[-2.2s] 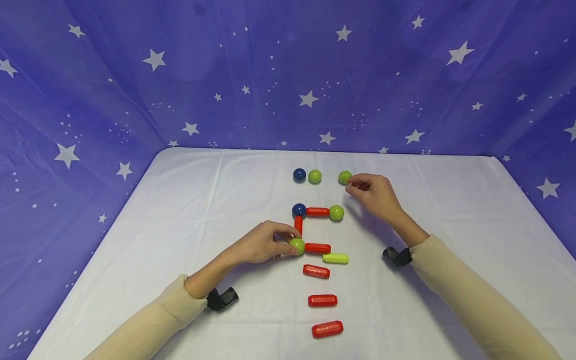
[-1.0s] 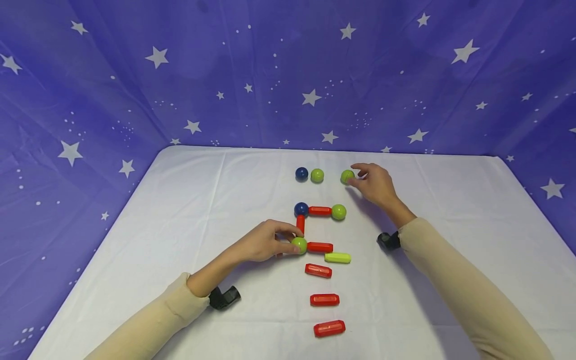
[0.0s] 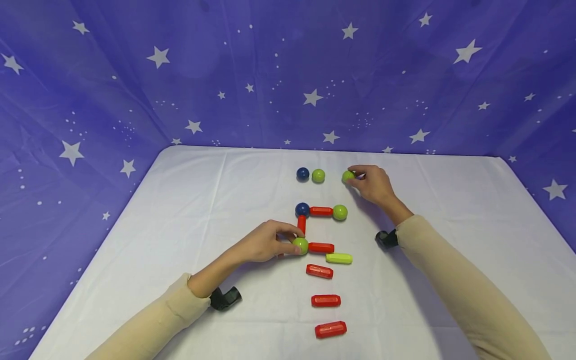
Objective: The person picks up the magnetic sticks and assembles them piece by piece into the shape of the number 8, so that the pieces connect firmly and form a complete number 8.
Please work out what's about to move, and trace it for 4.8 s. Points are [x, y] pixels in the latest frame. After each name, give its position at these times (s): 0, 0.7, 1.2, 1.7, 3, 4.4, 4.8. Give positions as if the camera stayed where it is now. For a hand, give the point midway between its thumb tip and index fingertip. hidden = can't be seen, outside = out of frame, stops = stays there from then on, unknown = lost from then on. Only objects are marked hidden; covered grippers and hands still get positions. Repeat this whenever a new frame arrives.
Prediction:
green magnetic ball: [348, 177] [348, 177] [351, 183] [352, 199] [343, 244] stops
right hand: [348, 175] [348, 175] [350, 181] [351, 198] [342, 246] [340, 251] [340, 251]

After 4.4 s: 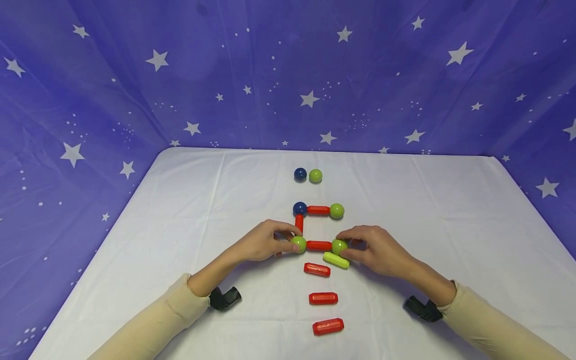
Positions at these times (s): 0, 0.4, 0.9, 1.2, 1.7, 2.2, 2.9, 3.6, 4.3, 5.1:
lime green magnetic stick: [337, 260] [337, 260] [337, 260] [337, 260] [337, 260] [337, 260] [337, 264] [338, 266] [347, 253] [353, 230]
right hand: [337, 250] [337, 249] [338, 248] [343, 248] [342, 266] [341, 269] [341, 272] [337, 272] [347, 256] [354, 232]

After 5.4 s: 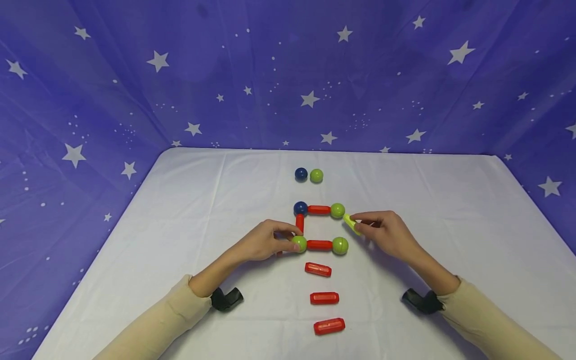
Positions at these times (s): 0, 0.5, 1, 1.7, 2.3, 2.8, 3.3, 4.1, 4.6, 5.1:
lime green magnetic stick: [353, 225] [349, 225] [344, 226] [339, 226] stops
left hand: [300, 245] [299, 245] [299, 245] [299, 245] [299, 244] [299, 243] [299, 244] [299, 244] [298, 248] [317, 273]
right hand: [353, 226] [350, 225] [342, 230] [338, 230] [336, 233] [333, 246] stops

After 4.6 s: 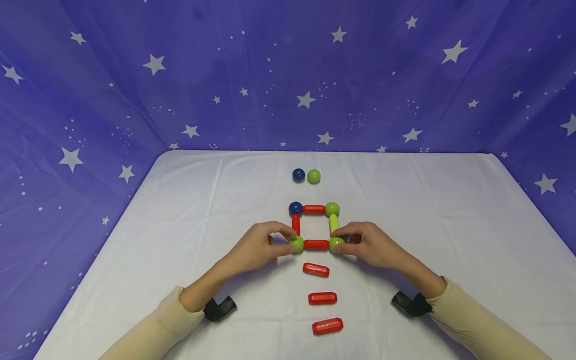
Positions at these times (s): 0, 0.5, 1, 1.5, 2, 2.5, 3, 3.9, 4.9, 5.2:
red magnetic stick: [316, 270] [316, 270] [317, 270] [316, 272] [304, 264] [284, 256] [280, 253] [290, 263] [296, 265] [296, 264]
left hand: [296, 248] [315, 273] [315, 274] [314, 276] [303, 267] [281, 259] [275, 256] [291, 262] [296, 266] [296, 265]

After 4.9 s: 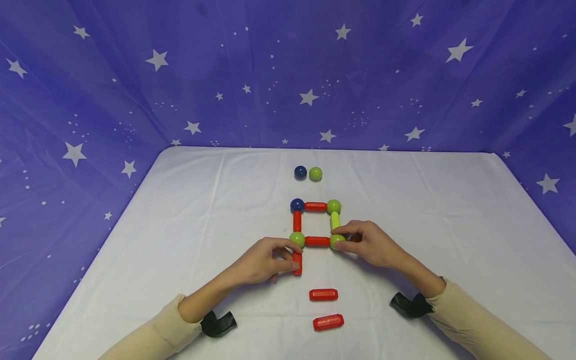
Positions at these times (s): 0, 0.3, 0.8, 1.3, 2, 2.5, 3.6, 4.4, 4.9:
dark blue magnetic ball: [301, 172] [301, 172] [301, 172] [301, 172] [301, 173] [300, 173] [293, 177] [282, 217] [289, 259]
left hand: [298, 263] [298, 262] [292, 245] [289, 176] [299, 171] [299, 171] [291, 174] [280, 218] [288, 257]

